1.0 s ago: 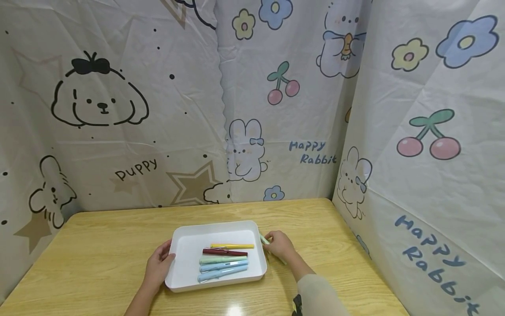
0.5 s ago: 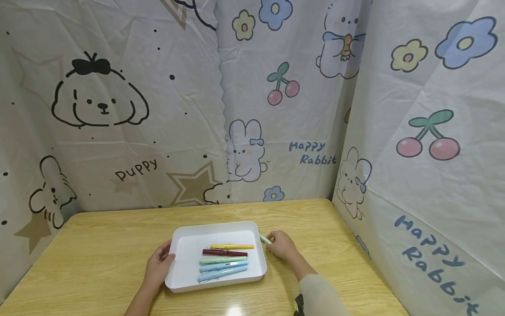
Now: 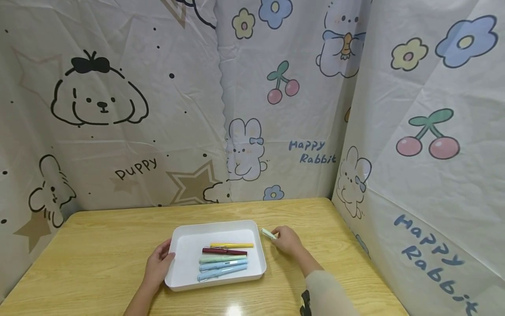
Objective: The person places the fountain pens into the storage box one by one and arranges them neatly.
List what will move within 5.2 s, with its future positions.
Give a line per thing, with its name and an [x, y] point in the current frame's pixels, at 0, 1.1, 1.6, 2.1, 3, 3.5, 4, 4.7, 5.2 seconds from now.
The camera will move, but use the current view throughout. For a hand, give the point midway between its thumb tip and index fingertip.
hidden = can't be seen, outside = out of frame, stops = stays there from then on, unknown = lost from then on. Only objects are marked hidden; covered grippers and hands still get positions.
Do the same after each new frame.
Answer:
light green fountain pen: [275, 238] [276, 230] [272, 229] [265, 228] [252, 225] [244, 226] [237, 227] [230, 233] [228, 236]
right hand: [272, 235] [272, 228] [269, 227] [263, 226] [248, 224] [240, 225] [234, 225] [226, 231] [224, 235]

